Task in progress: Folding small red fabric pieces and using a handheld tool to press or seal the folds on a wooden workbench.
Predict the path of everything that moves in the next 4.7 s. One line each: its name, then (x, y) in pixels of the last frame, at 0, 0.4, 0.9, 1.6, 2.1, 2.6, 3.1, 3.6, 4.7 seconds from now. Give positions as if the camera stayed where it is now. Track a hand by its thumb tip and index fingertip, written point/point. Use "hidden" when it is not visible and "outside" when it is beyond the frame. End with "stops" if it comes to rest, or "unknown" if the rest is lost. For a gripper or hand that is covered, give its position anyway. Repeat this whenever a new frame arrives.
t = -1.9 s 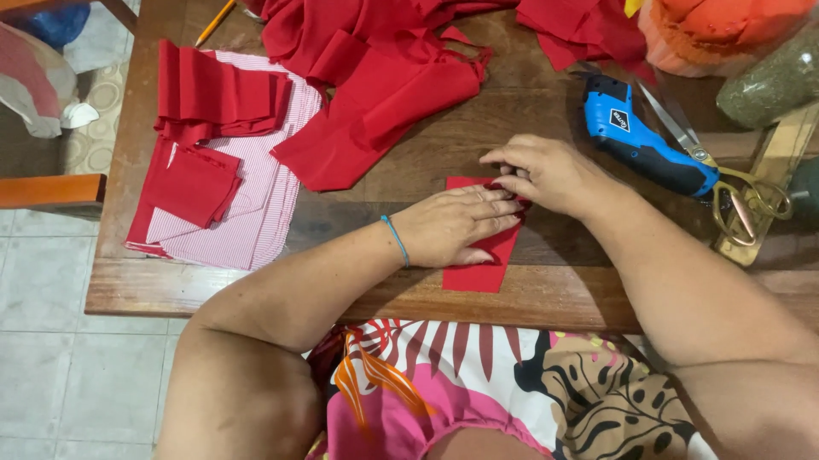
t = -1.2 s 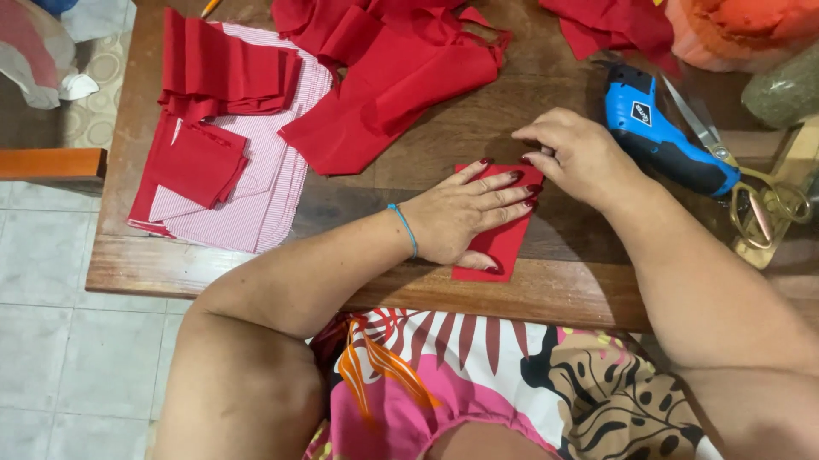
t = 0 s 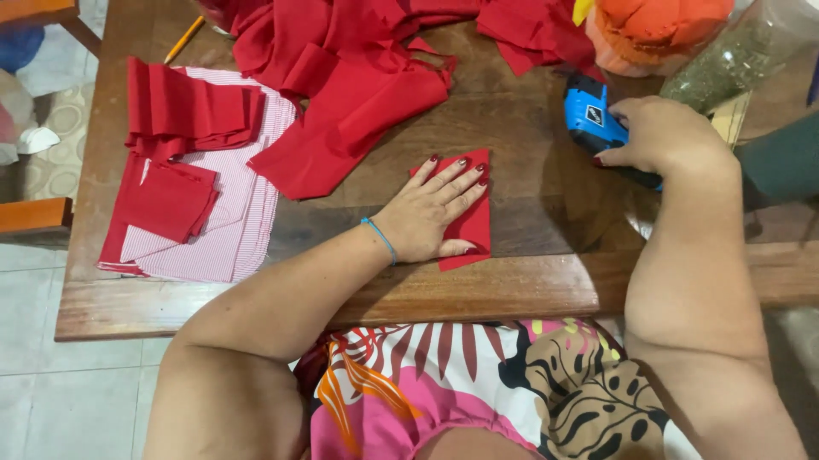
small red trapezoid fabric piece: (466, 217) (466, 217) (446, 220) (523, 245) (532, 245) stops
ragged red fabric scrap: (399, 77) (399, 77) (385, 87) (445, 230) (382, 110) (383, 94) (371, 76) (352, 49) (426, 246)
blue and black handheld tool: (599, 125) (611, 117) (621, 133) stops
left hand: (474, 251)/(485, 186) (466, 220)/(472, 165) (396, 134)/(391, 134) (446, 244)/(438, 241) (337, 104)/(333, 81) (370, 112)/(364, 122) unknown
right hand: (602, 160)/(617, 128) (600, 128)/(627, 91) (468, 194)/(462, 166) (537, 214)/(531, 218) (498, 171)/(484, 145) (498, 169)/(486, 152) (490, 170)/(491, 150) (497, 161)/(498, 148) (504, 167)/(490, 152)

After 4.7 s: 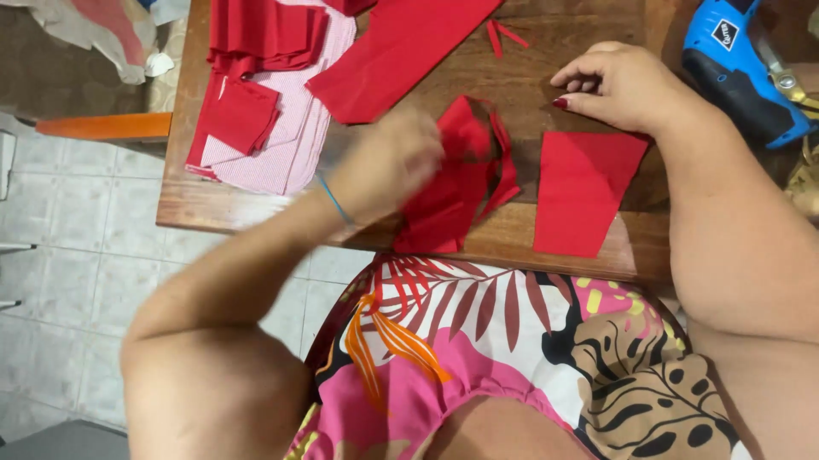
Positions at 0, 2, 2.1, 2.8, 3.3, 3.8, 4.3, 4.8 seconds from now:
small red trapezoid fabric piece: (585, 192) (585, 192) (585, 192) (585, 192) (575, 207) (573, 199) (556, 229) (546, 227)
large red fabric panel: (390, 54) (390, 54) (390, 54) (390, 54) (407, 36) (409, 28) (465, 68) (494, 110)
left hand: (431, 156)/(436, 166) outside outside (388, 50)/(362, 40) (380, 50)/(358, 39) (395, 46)/(377, 51) (478, 170)/(466, 162) (459, 233)/(468, 223)
right hand: (569, 104)/(556, 86) (557, 113)/(555, 95) (558, 111)/(555, 92) (567, 111)/(558, 91) (572, 175)/(590, 147) (572, 161)/(590, 160) (568, 210)/(588, 222) (555, 218)/(562, 225)

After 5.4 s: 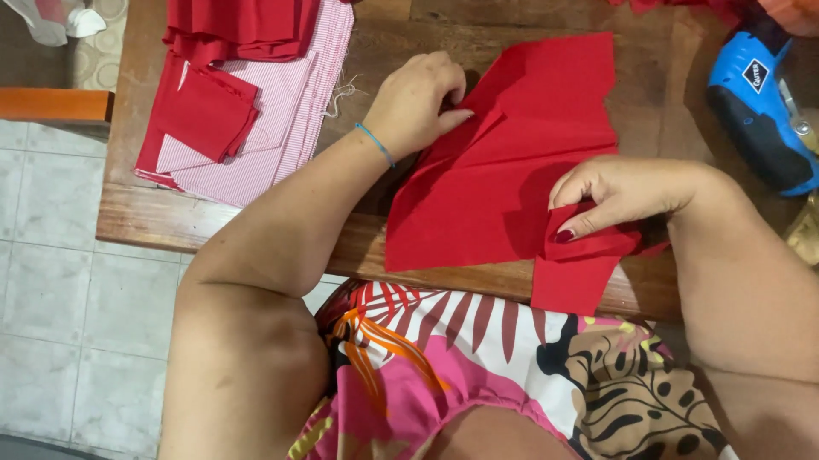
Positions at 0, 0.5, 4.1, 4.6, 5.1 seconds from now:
small red trapezoid fabric piece: (580, 262) (580, 262) hidden hidden (698, 77)
large red fabric panel: (512, 160) (507, 151) (527, 141) (521, 138) (549, 163)
left hand: (466, 117)/(451, 101) (380, 58)/(377, 61) (418, 199)/(423, 197) (427, 210)/(437, 198) (501, 254)/(530, 244)

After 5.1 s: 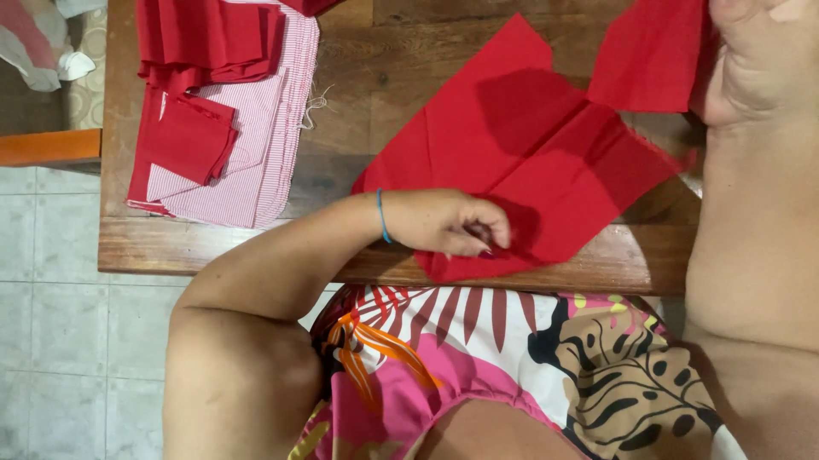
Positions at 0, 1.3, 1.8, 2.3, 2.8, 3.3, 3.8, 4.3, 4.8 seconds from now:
small red trapezoid fabric piece: (650, 57) (637, 65) (635, 72) (636, 206) (617, 213) (642, 195) (651, 214) (613, 171) (613, 169)
large red fabric panel: (512, 160) (474, 125) (469, 117) (465, 99) (465, 97) (487, 90) (464, 153) (443, 150) (446, 142)
left hand: (480, 252)/(508, 240) (475, 217)/(504, 182) (476, 191)/(476, 189) (441, 145)/(445, 137) (475, 163)/(472, 133) (401, 122)/(411, 109) (389, 199)/(400, 194) (376, 132)/(372, 128) (369, 118)/(360, 118)
right hand: (776, 6)/outside (686, 3)/outside (689, 60)/(674, 36) (563, 177)/(546, 122) (537, 181)/(545, 159) (584, 155)/(583, 141) (596, 205)/(596, 211) (561, 91)/(570, 95) (556, 81)/(567, 83)

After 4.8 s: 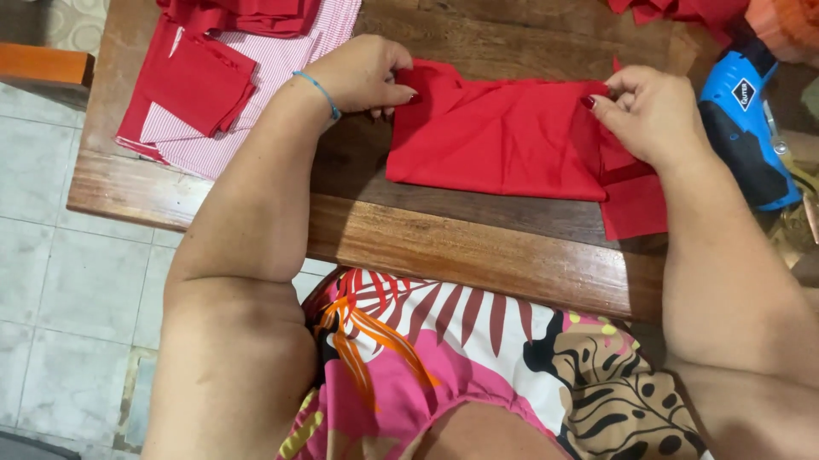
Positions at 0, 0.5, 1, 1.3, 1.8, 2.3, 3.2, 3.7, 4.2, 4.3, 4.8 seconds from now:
small red trapezoid fabric piece: (632, 194) (627, 196) (630, 196) (648, 187) (591, 65) (511, 117) (499, 122) (498, 122) (498, 128) (495, 124) (479, 226)
large red fabric panel: (499, 135) (492, 136) (502, 126) (502, 125) (548, 116) stops
left hand: (408, 97)/(400, 96) (413, 87)/(392, 91) (512, 176)/(545, 163) (513, 185)/(548, 167) (530, 162)/(559, 134) (477, 90)/(453, 100) (491, 77)/(470, 66) (480, 92)/(493, 50) (450, 47)/(444, 23) (431, 42)/(427, 29) (443, 80)/(431, 53)
right hand: (595, 99)/(604, 103) (595, 97)/(607, 101) (596, 95)/(609, 94) (620, 127)/(632, 107) (634, 75)/(625, 72) (497, 173)/(487, 166) (522, 184)/(518, 171) (522, 192)/(518, 184) (521, 197)/(518, 189) (522, 196)/(519, 187) (527, 140)/(550, 119)

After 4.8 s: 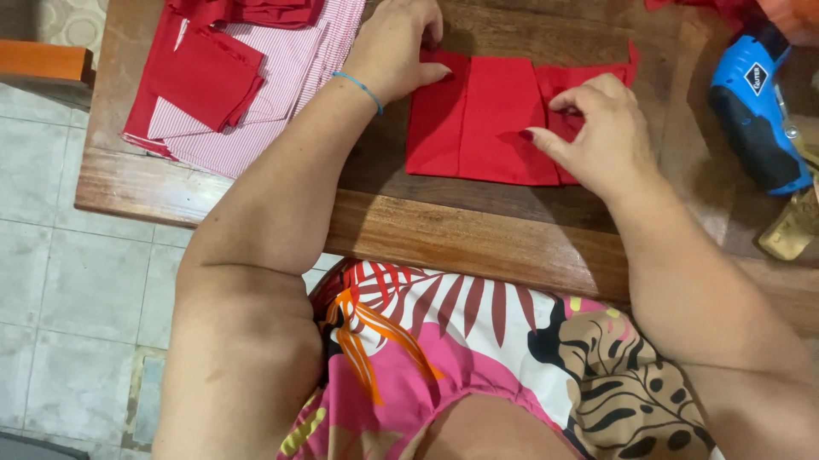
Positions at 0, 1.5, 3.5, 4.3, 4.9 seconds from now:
large red fabric panel: (544, 109) (583, 113) (543, 20) (506, 102) (504, 79)
right hand: (531, 134)/(554, 112) (529, 151)/(525, 140) (784, 44)/(800, 9) (635, 120)/(635, 109) (623, 68)/(636, 28)

